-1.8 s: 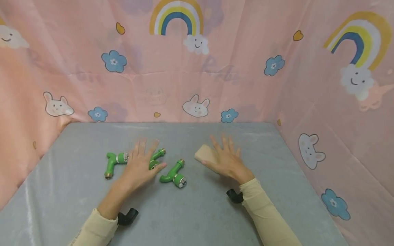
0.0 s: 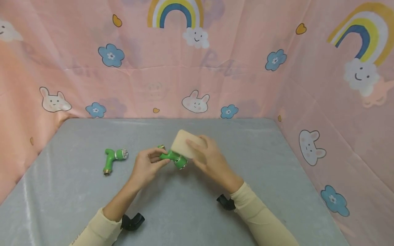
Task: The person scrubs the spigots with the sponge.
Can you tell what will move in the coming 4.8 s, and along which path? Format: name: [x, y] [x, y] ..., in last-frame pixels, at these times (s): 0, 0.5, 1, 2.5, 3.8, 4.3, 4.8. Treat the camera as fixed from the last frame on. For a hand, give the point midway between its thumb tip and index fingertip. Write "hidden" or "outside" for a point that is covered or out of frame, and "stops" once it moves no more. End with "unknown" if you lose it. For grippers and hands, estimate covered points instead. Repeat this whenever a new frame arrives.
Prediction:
beige sponge: [187, 145] [185, 148] [204, 141] [189, 149] [188, 150] [189, 146] [200, 141]
green spigot with chrome knob: [174, 157] [170, 158] [169, 154] [167, 159] [165, 150] [169, 148] [175, 153]
left hand: [175, 157] [174, 154] [171, 150] [175, 158] [174, 151] [175, 153] [176, 157]
right hand: [196, 149] [197, 150] [212, 144] [201, 152] [201, 151] [201, 150] [207, 146]

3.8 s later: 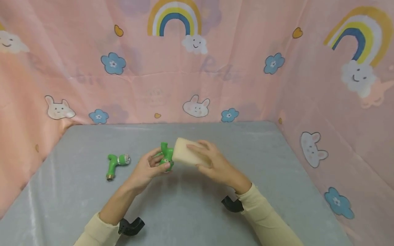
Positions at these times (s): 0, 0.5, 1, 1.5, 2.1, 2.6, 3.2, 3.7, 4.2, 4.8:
beige sponge: [189, 153] [190, 149] [201, 144] [192, 154] [187, 161] [199, 152] [195, 159] [187, 158] [198, 153] [190, 152]
green spigot with chrome knob: [167, 154] [170, 152] [176, 157] [166, 160] [166, 161] [167, 154] [170, 154] [168, 154] [169, 156] [167, 158]
left hand: [176, 155] [176, 157] [178, 160] [175, 160] [175, 160] [170, 154] [171, 156] [174, 154] [171, 149] [168, 148]
right hand: [202, 154] [201, 153] [208, 149] [202, 156] [198, 163] [209, 153] [204, 159] [197, 160] [206, 154] [198, 156]

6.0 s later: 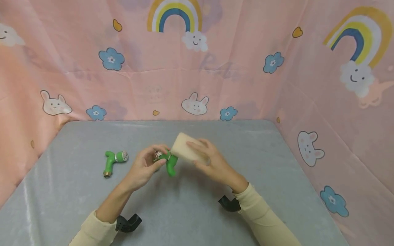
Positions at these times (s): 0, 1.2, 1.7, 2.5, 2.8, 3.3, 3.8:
beige sponge: [187, 148] [195, 146] [194, 141] [179, 152] [173, 157] [188, 144] [184, 148]
green spigot with chrome knob: [170, 161] [171, 160] [168, 158] [158, 149] [154, 147] [159, 146] [158, 149]
left hand: [173, 157] [176, 155] [170, 146] [159, 140] stops
right hand: [196, 151] [203, 146] [205, 141] [190, 157] [184, 162] [197, 149] [196, 152]

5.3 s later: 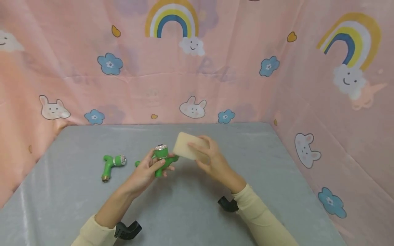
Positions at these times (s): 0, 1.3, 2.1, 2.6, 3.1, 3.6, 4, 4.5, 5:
beige sponge: [190, 147] [175, 158] [179, 157] [190, 154] [177, 158] [190, 151] [182, 155] [188, 152] [184, 150]
left hand: [173, 152] [172, 159] [171, 158] [171, 158] [173, 155] [175, 155] [180, 159] [178, 158] [177, 157]
right hand: [198, 152] [187, 162] [190, 160] [199, 157] [189, 161] [200, 154] [192, 157] [198, 154] [195, 153]

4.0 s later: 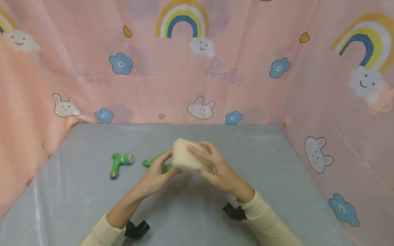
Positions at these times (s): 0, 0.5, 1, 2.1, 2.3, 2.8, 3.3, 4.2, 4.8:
beige sponge: [190, 155] [196, 153] [192, 150] [199, 144] [193, 147] [190, 152] [187, 152] [190, 151] [193, 155]
green spigot with chrome knob: [169, 167] [172, 158] [172, 159] [171, 158] [174, 161] [166, 155] [168, 160] [167, 164] [161, 164]
left hand: [187, 159] [186, 158] [184, 157] [177, 153] [180, 157] [172, 152] [173, 157] [174, 154] [172, 153]
right hand: [200, 158] [206, 155] [203, 154] [209, 149] [204, 152] [201, 156] [198, 156] [200, 156] [202, 158]

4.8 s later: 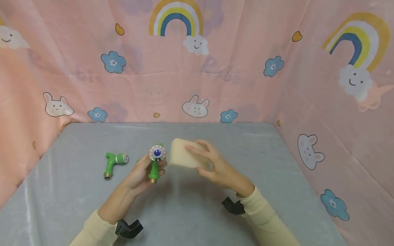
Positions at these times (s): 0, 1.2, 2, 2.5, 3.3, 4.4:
beige sponge: [187, 154] [186, 145] [178, 160] [189, 159] [172, 164] [184, 153]
green spigot with chrome knob: [155, 163] [165, 157] [158, 151] [156, 152] [154, 149] [169, 159]
left hand: [167, 152] [170, 153] [164, 149] [163, 149] [158, 147] [177, 154]
right hand: [197, 156] [197, 148] [186, 158] [198, 157] [182, 166] [193, 155]

